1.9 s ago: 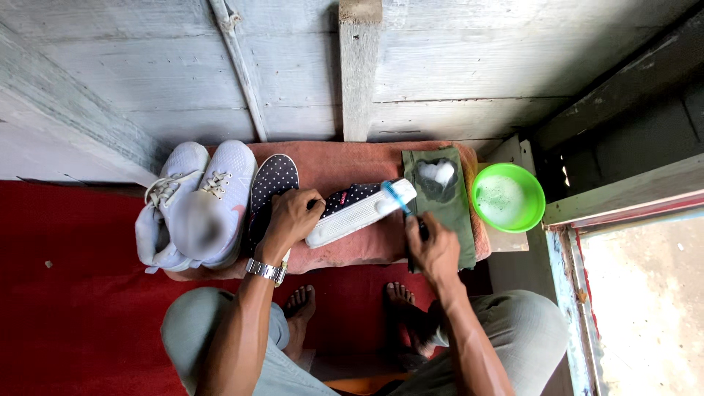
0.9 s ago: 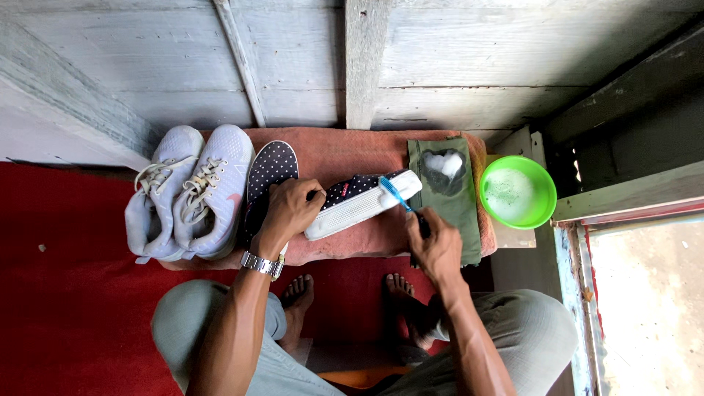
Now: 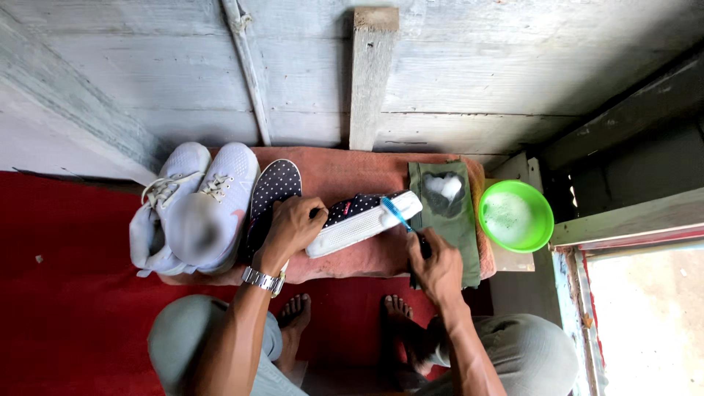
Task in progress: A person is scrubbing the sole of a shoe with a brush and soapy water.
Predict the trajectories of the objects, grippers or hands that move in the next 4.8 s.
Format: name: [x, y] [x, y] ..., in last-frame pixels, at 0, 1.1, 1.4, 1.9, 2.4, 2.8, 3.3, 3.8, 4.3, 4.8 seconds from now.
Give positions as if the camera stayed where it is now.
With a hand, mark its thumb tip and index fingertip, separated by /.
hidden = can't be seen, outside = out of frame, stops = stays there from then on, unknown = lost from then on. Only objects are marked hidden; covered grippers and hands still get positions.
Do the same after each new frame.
blue toothbrush: [406, 224] [432, 213] [436, 222] [406, 235] [432, 219] [421, 223] [412, 220] [409, 223] [424, 218] [412, 223]
right hand: [407, 239]/[410, 242] [434, 225]/[428, 231] [437, 232]/[420, 240] [397, 250]/[386, 256] [429, 239]/[427, 239] [421, 238]/[423, 238] [417, 240]/[419, 240] [412, 243]/[413, 241] [426, 235]/[426, 238] [414, 239]/[416, 239]

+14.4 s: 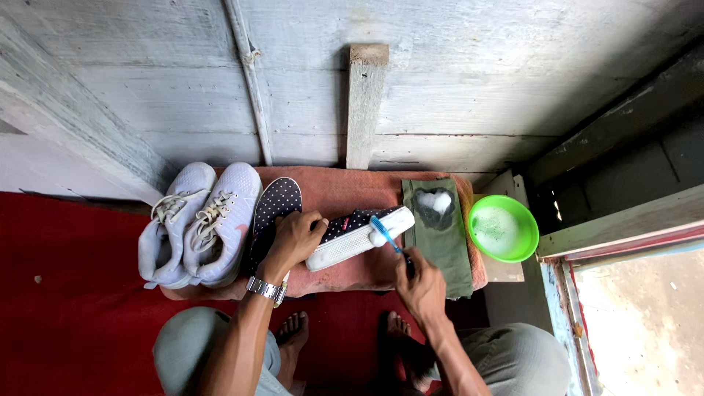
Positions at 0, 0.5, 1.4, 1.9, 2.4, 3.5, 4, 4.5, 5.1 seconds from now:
right hand: [396, 262]/[398, 260] [406, 254]/[407, 255] [406, 254]/[408, 255] [393, 262]/[395, 259] [408, 253]/[411, 255] [396, 261]/[397, 262] [403, 256]/[408, 256] [397, 261]/[397, 265] [396, 261]/[397, 263]

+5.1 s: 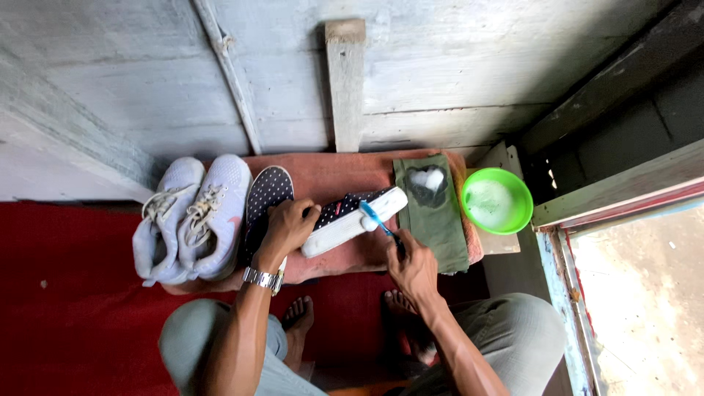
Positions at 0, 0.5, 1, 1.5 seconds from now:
blue toothbrush: [385, 228] [397, 214] [384, 222] [399, 216]
right hand: [391, 240]/[393, 242] [400, 229]/[405, 232] [391, 236]/[396, 241] [405, 230]/[409, 234]

